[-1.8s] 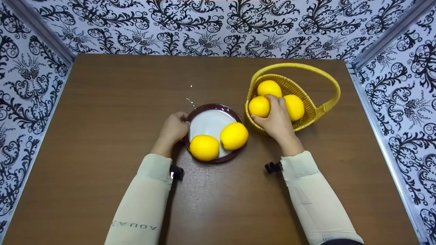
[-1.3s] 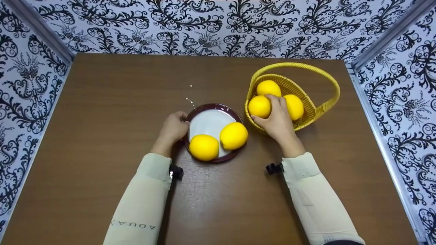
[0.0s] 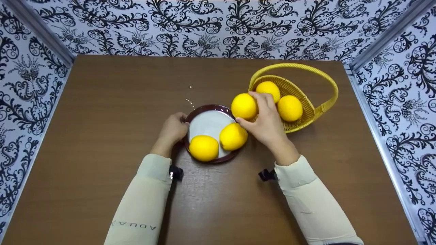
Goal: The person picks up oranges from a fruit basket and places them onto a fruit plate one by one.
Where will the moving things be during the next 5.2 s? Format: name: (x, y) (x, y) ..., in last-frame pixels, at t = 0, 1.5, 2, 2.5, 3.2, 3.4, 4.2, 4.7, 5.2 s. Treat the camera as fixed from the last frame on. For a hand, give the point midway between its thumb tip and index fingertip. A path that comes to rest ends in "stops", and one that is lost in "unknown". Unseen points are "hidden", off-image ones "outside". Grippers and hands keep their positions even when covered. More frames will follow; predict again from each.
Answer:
orange: (244, 107) (209, 119) (205, 119) (199, 120) (199, 120) (199, 119) (198, 115) stops
right hand: (244, 108) (209, 121) (205, 121) (199, 121) (199, 121) (199, 121) (204, 117) (217, 110) (239, 104)

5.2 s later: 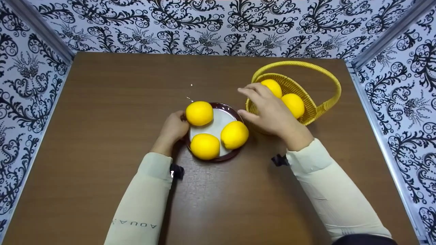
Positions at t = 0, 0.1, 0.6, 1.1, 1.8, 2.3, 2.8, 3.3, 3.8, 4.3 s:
orange: (292, 106) (292, 106) (292, 106) (292, 106) (291, 105) (291, 105) (291, 105) (288, 107) (284, 107) (276, 105)
right hand: (240, 103) (244, 102) (270, 95) (284, 97) (290, 103) (290, 104) (290, 104) (288, 107) (284, 107) (276, 105)

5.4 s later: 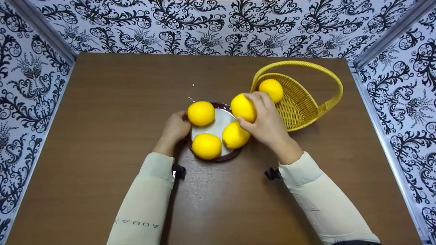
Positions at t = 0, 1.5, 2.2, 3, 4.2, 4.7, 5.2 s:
orange: (243, 107) (226, 110) (226, 112) stops
right hand: (243, 109) (223, 110) (222, 112) (222, 111) (234, 106) (247, 102) (259, 94)

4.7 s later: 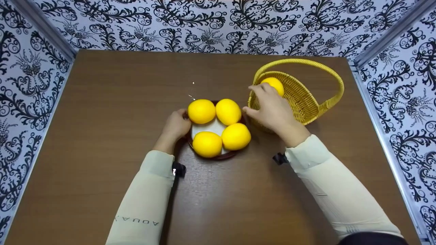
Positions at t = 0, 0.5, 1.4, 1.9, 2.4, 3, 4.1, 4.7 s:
orange: (272, 89) (272, 89) (270, 88) (270, 88) (270, 88) (273, 93) (268, 99) (247, 105)
right hand: (248, 101) (260, 92) (269, 86) (270, 86) (270, 87) (273, 91) (267, 98) (245, 104)

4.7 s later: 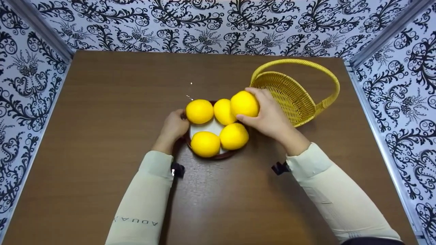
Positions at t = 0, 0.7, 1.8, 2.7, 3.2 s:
orange: (245, 105) (221, 117) (212, 119) stops
right hand: (243, 104) (218, 117) (209, 119) (212, 119) (219, 121)

